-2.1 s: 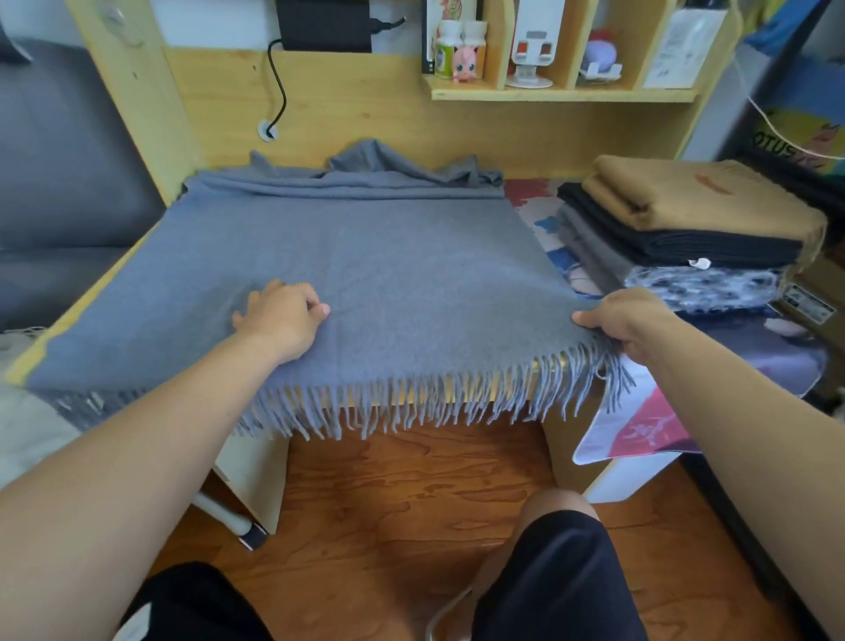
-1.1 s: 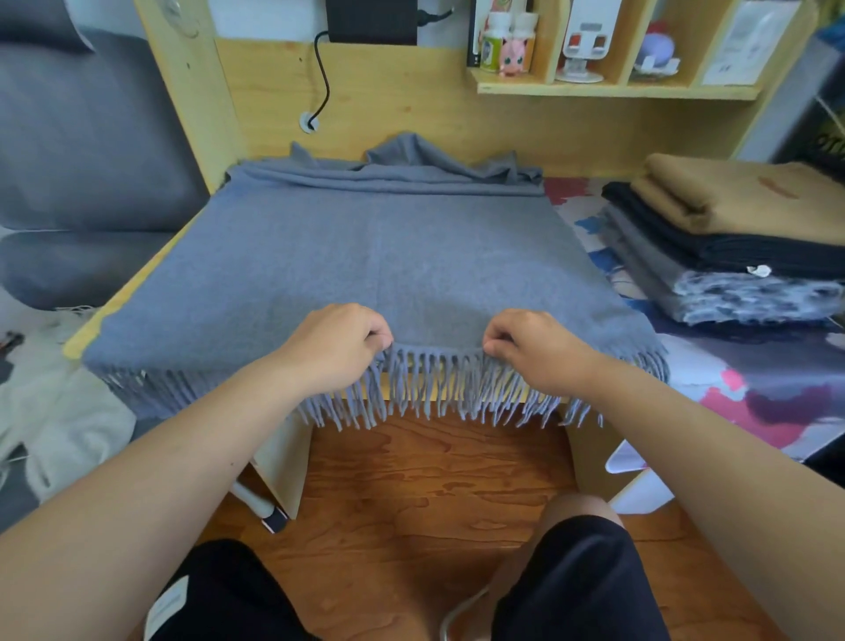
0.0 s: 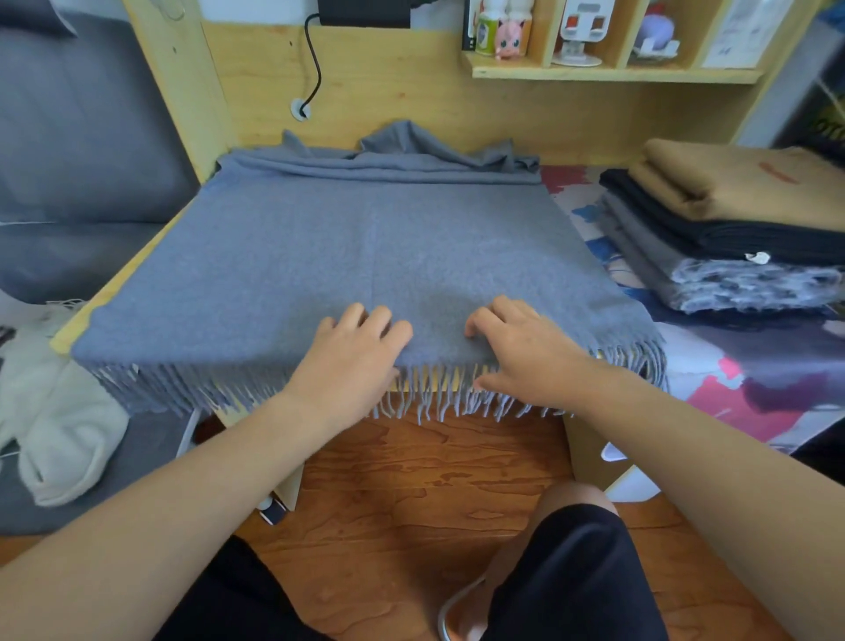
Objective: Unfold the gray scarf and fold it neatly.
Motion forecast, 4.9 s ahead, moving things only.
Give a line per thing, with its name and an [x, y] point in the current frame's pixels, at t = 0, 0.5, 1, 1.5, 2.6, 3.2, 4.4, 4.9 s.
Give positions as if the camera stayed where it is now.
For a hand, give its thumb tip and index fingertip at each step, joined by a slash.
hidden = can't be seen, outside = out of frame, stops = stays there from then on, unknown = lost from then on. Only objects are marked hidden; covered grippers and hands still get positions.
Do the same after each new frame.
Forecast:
gray fringed scarf: [374, 251] [372, 250] [375, 249] [371, 247] [371, 253] [364, 260] [370, 227] [380, 237]
left hand: [394, 382]/[389, 344] [391, 335]/[390, 352] [423, 358]/[392, 346] [383, 321]/[378, 334] [323, 298]/[299, 269] [266, 288]/[253, 257] [318, 232]/[302, 240] [314, 198]/[326, 181]
right hand: [475, 387]/[471, 335] [478, 364]/[469, 336] [490, 323]/[494, 339] [485, 318]/[495, 332] [493, 300]/[511, 275] [539, 285]/[553, 268] [491, 224]/[475, 212] [493, 243]/[497, 242]

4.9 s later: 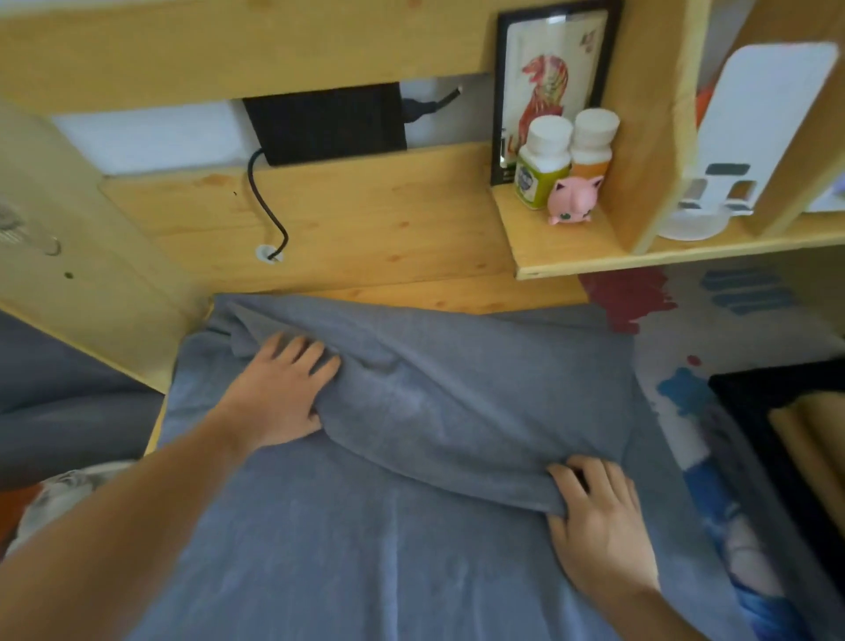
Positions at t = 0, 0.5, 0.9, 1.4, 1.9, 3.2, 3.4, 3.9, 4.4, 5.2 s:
gray fringed scarf: [403, 489] [392, 472] [339, 481] outside [255, 539] outside [373, 626] [391, 567] [397, 479] [414, 500]
left hand: [309, 417]/[320, 366] [238, 360]/[246, 346] outside outside outside outside outside [300, 510]/[283, 466] [316, 371]/[290, 348] [415, 493]/[399, 447]
right hand: [558, 506]/[560, 473] [609, 444]/[606, 438] outside/[843, 207] outside outside outside outside [574, 449]/[584, 411] [515, 338]/[530, 310] [625, 353]/[631, 353]

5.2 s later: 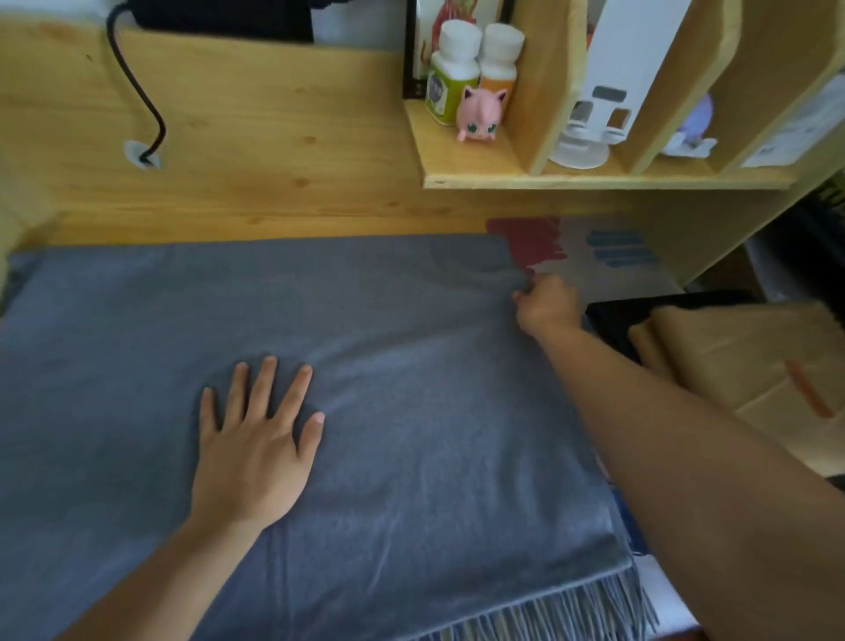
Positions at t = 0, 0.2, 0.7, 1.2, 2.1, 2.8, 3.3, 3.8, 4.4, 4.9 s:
gray fringed scarf: [310, 430] [315, 434] [332, 439] [277, 437] [240, 444] [252, 448] [287, 433] [288, 438] [288, 439] [285, 501]
left hand: [311, 418]/[296, 377] [314, 415]/[297, 373] [323, 406]/[301, 367] outside [54, 609]/[56, 627] outside outside outside [121, 550]/[101, 497] outside
right hand: [521, 290]/[526, 292] [509, 290]/[521, 301] [561, 412]/[574, 423] [582, 508]/[576, 500] [591, 483]/[564, 461] [617, 291]/[608, 290] [568, 519]/[571, 513] [585, 524]/[589, 517] [507, 485]/[508, 442] [492, 587]/[514, 528]

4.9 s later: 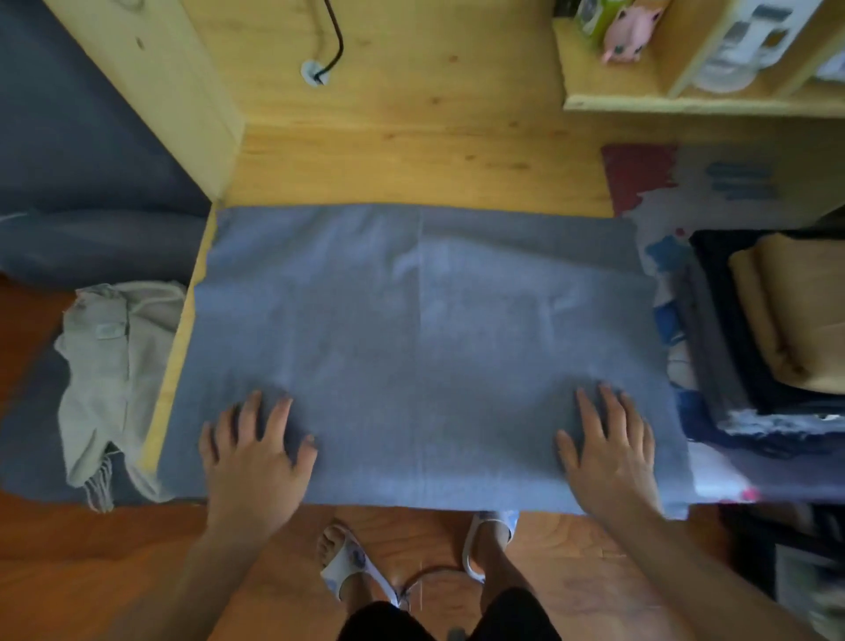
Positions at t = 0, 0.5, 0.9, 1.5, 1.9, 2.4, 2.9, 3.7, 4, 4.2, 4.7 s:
gray fringed scarf: [420, 354] [424, 355] [425, 358] [428, 364] stops
left hand: [305, 442]/[280, 410] [285, 319]/[272, 289] [246, 245]/[208, 240] [220, 212]/[217, 219] [255, 272]/[243, 243] [249, 267]/[238, 251] [222, 193]/[231, 205] [248, 230]/[245, 243] [206, 190]/[207, 191] [217, 206]/[214, 199] [204, 204]/[195, 186]
right hand: [567, 434]/[587, 405] [446, 337]/[457, 302] stops

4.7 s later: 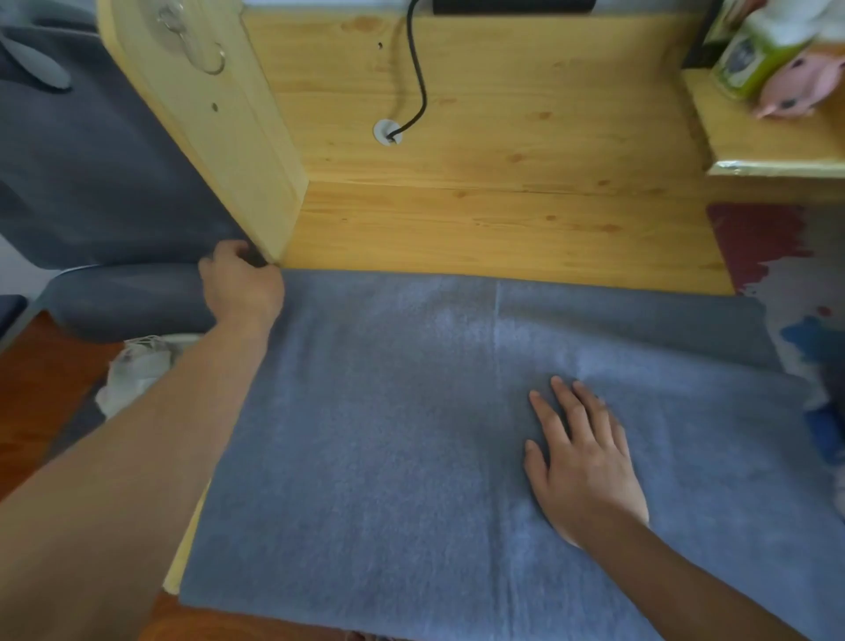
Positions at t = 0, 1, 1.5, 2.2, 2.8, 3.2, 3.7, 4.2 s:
gray fringed scarf: [496, 449] [497, 442] [495, 440] [501, 433] [499, 429] [506, 424] stops
left hand: [262, 270]/[255, 250] [471, 356]/[457, 314] [474, 353]/[459, 309] [472, 353]/[458, 311] [472, 353]/[458, 311] [471, 353]/[459, 308] [472, 353]/[461, 309] [504, 331]/[486, 307]
right hand: [535, 438]/[545, 395] [766, 332]/[790, 361] [774, 350]/[783, 374] [766, 302]/[756, 322] [752, 301]/[740, 297] [728, 283]/[752, 248] [708, 303]/[732, 276] [563, 336]/[567, 301]

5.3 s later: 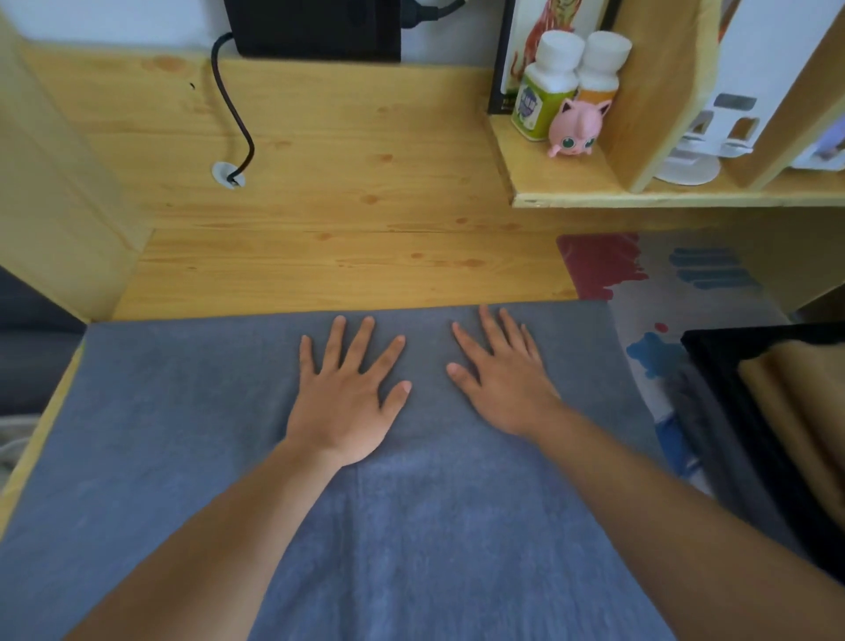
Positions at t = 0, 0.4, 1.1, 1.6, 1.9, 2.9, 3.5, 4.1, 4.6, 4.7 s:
gray fringed scarf: [357, 478] [361, 474] [359, 464] [364, 466] [366, 463] [361, 512] [367, 520] [337, 572] [341, 553] [351, 547]
left hand: [406, 378]/[397, 331] [400, 382]/[401, 344] [403, 376]/[395, 337] [449, 357]/[430, 335] [451, 388]/[448, 341] [128, 488]/[99, 443] outside outside [61, 437]/[83, 460] [108, 409]/[118, 411]
right hand: [457, 361]/[462, 318] [485, 317]/[487, 309] [451, 386]/[460, 342] [459, 333]/[471, 309] [458, 334]/[472, 306] [388, 431]/[398, 372] [309, 620]/[341, 538] outside outside outside

